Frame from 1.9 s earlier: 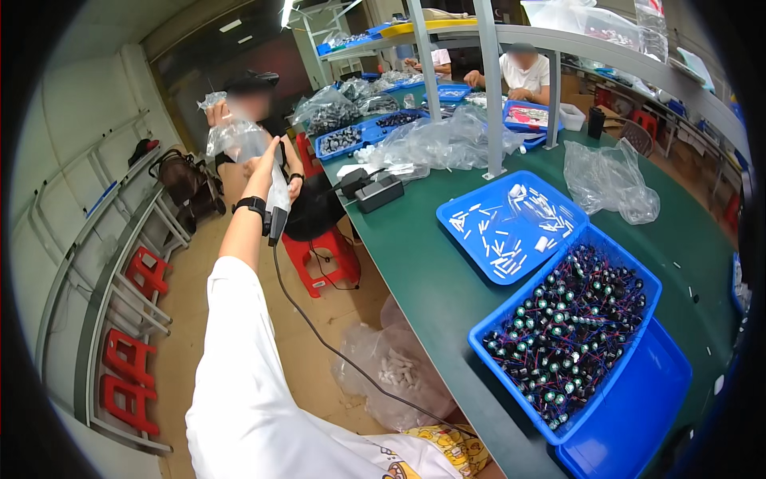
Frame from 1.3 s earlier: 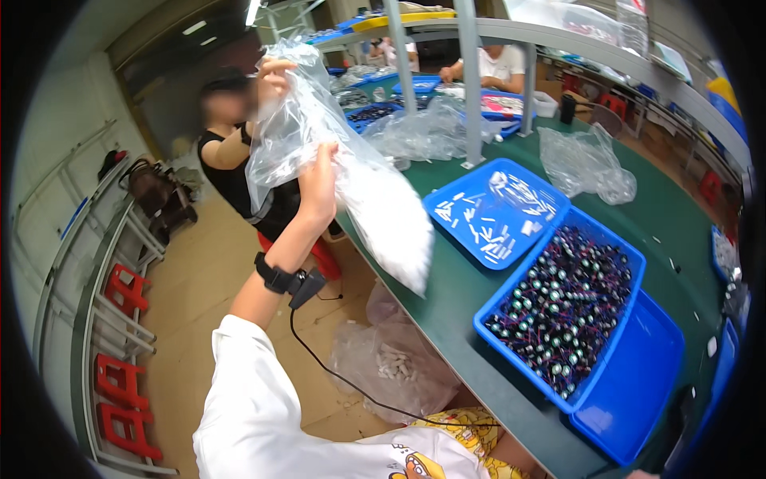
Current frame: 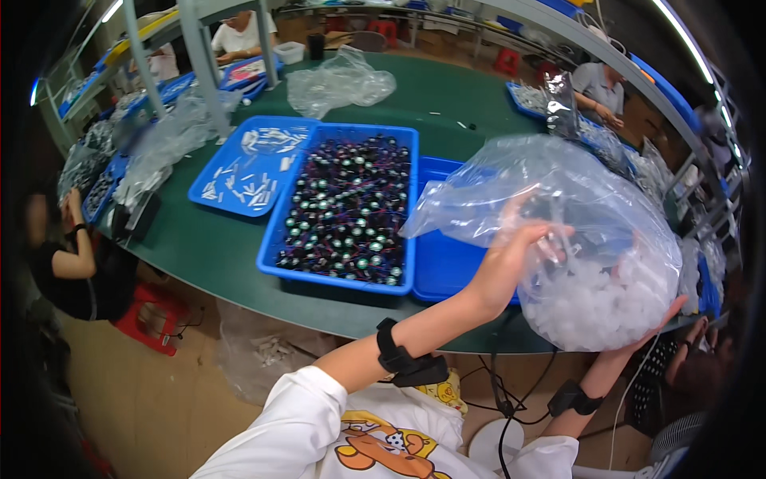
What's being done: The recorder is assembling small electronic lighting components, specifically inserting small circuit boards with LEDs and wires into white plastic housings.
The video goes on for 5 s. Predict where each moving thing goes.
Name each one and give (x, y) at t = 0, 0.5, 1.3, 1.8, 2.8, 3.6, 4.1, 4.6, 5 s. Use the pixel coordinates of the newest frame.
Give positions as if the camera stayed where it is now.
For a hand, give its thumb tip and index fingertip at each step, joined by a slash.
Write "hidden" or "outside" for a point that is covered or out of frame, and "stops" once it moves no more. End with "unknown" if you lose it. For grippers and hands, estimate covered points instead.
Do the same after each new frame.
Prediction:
clear plastic bag of white caps: (574, 239) (593, 259) (588, 226) (587, 235) (521, 235) (525, 235) (521, 235) (534, 225) (531, 218)
left hand: (540, 228)/(535, 192) (497, 256)/(509, 242) (475, 231)/(489, 235) (474, 241)/(493, 238) (465, 165)/(480, 179) (454, 166)/(464, 176) (447, 154)/(457, 172) (439, 130)/(443, 157) (442, 135)/(440, 175)
right hand: (679, 301)/(664, 244) (655, 274)/(649, 243) (666, 188)/(682, 157) (676, 190)/(686, 164) (593, 219)/(579, 224) (550, 312)/(559, 306) (576, 299)/(583, 303) (642, 234)/(637, 253) (654, 229)/(637, 233)

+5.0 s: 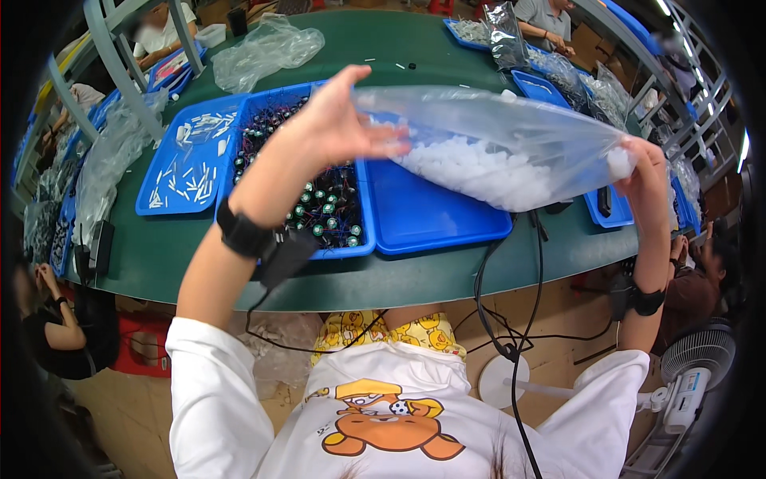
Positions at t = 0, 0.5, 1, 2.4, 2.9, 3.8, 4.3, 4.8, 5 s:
clear plastic bag of white caps: (491, 146) (440, 180) (445, 183) (454, 179) (473, 173) (451, 188) (471, 175) (493, 143) (470, 160)
left hand: (374, 74)/(381, 118) (446, 220)/(451, 206) (443, 195)/(447, 185) (459, 188)/(461, 176) (468, 198)/(468, 168) (408, 184)/(433, 179) (411, 158)/(451, 152) (429, 154)/(473, 161) (428, 164)/(467, 171)
right hand: (630, 146)/(612, 151) (504, 284)/(501, 286) (509, 183)/(518, 196) (516, 134)/(488, 156) (536, 105)/(509, 117) (523, 208)/(514, 216) (566, 188)/(556, 187) (603, 66)/(598, 58) (580, 96)/(576, 93)

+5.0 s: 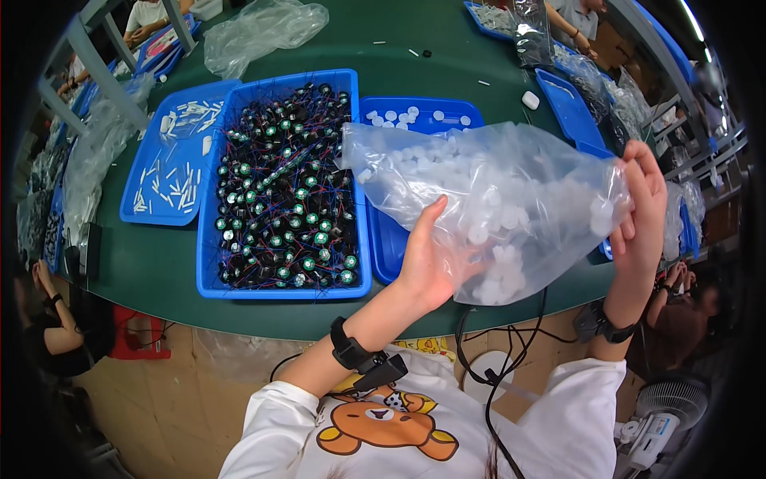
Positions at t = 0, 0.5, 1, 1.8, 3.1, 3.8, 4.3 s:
clear plastic bag of white caps: (491, 204) (511, 221) (478, 223) (469, 213) (499, 228) (489, 235) (482, 222)
left hand: (441, 198)/(483, 204) (453, 185)/(493, 179) (476, 232)/(477, 197) (435, 244)/(449, 221) (433, 232)/(444, 210) (434, 255)/(407, 199) (436, 278)/(408, 165)
right hand: (634, 157)/(629, 149) (653, 259)/(660, 234) (535, 168)/(536, 187) (533, 166)/(516, 158) (574, 188)/(549, 157) (565, 163)/(532, 164) (595, 172)/(565, 162)

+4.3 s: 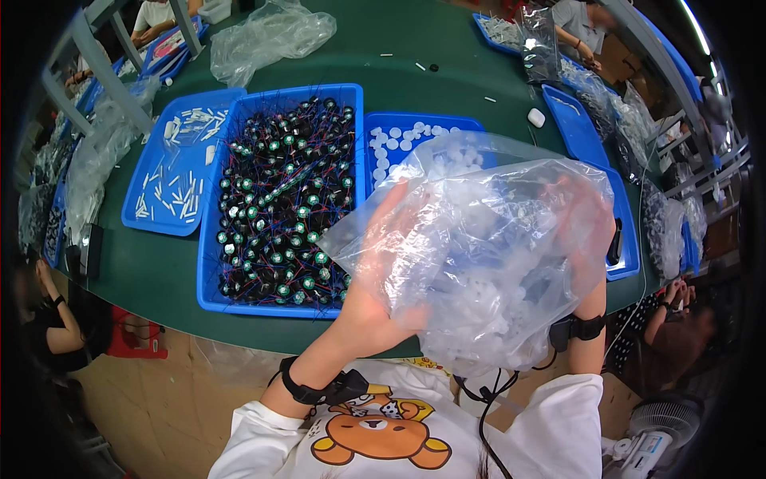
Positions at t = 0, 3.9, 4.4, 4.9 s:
clear plastic bag of white caps: (479, 245) hidden hidden (99, 104)

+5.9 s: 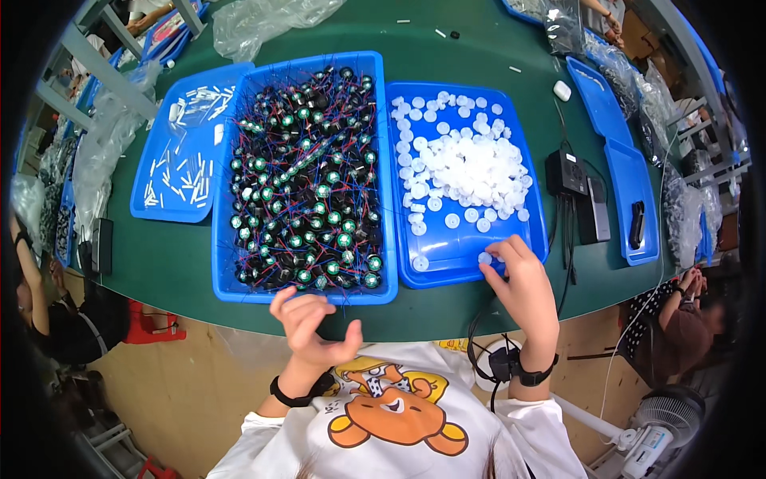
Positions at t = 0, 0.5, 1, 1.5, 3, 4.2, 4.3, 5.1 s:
shallow blue plastic tray: (464, 180) (464, 180) (464, 180) (464, 180) (462, 88) (466, 100) stops
round white plastic cap: (485, 259) (503, 247) (494, 253) (503, 254) (463, 184) (472, 268) (473, 273) (487, 291)
small black LED component: hidden hidden hidden (329, 272) (269, 276) (273, 308) (278, 311) (474, 291)
left hand: (349, 319)/(322, 310) (303, 273)/(305, 265) (323, 281)/(330, 260) (329, 282)/(329, 264) (271, 282)/(257, 272) (280, 314)/(258, 301) (287, 320)/(263, 307) (466, 307)/(476, 282)
right hand: (490, 268)/(496, 256) (513, 252)/(517, 241) (500, 272)/(501, 254) (504, 276)/(505, 257) (463, 191)/(458, 188) (466, 252)/(458, 248) (465, 261)/(458, 255) (497, 159)/(487, 172)

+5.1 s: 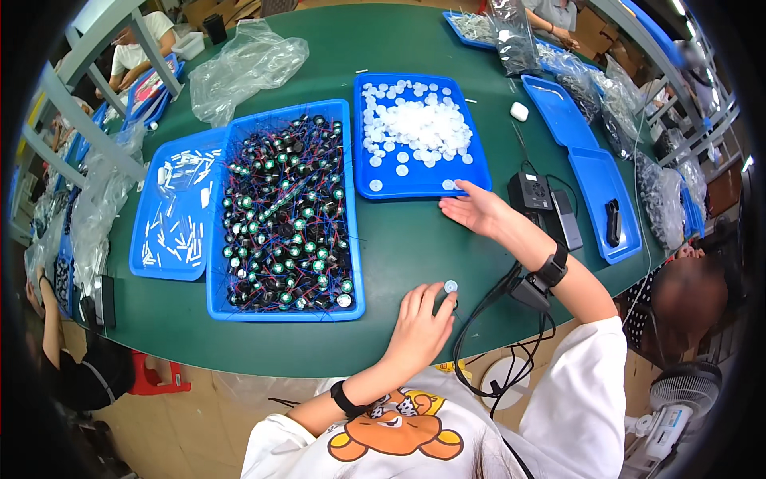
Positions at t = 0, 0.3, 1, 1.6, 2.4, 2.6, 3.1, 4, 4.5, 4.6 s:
shallow blue plastic tray: (419, 134) (433, 129) (478, 120) (465, 114) (482, 113) (508, 111) (539, 124) (580, 157) (591, 181) (590, 182)
right hand: (455, 180)/(450, 195) (486, 158)/(483, 158) (542, 131)/(539, 111) (524, 138)/(523, 106) (538, 151)/(539, 115) (557, 145)/(564, 115) (594, 166)/(591, 159) (636, 209)/(630, 207) (639, 240)/(633, 230) (640, 243)/(634, 231)

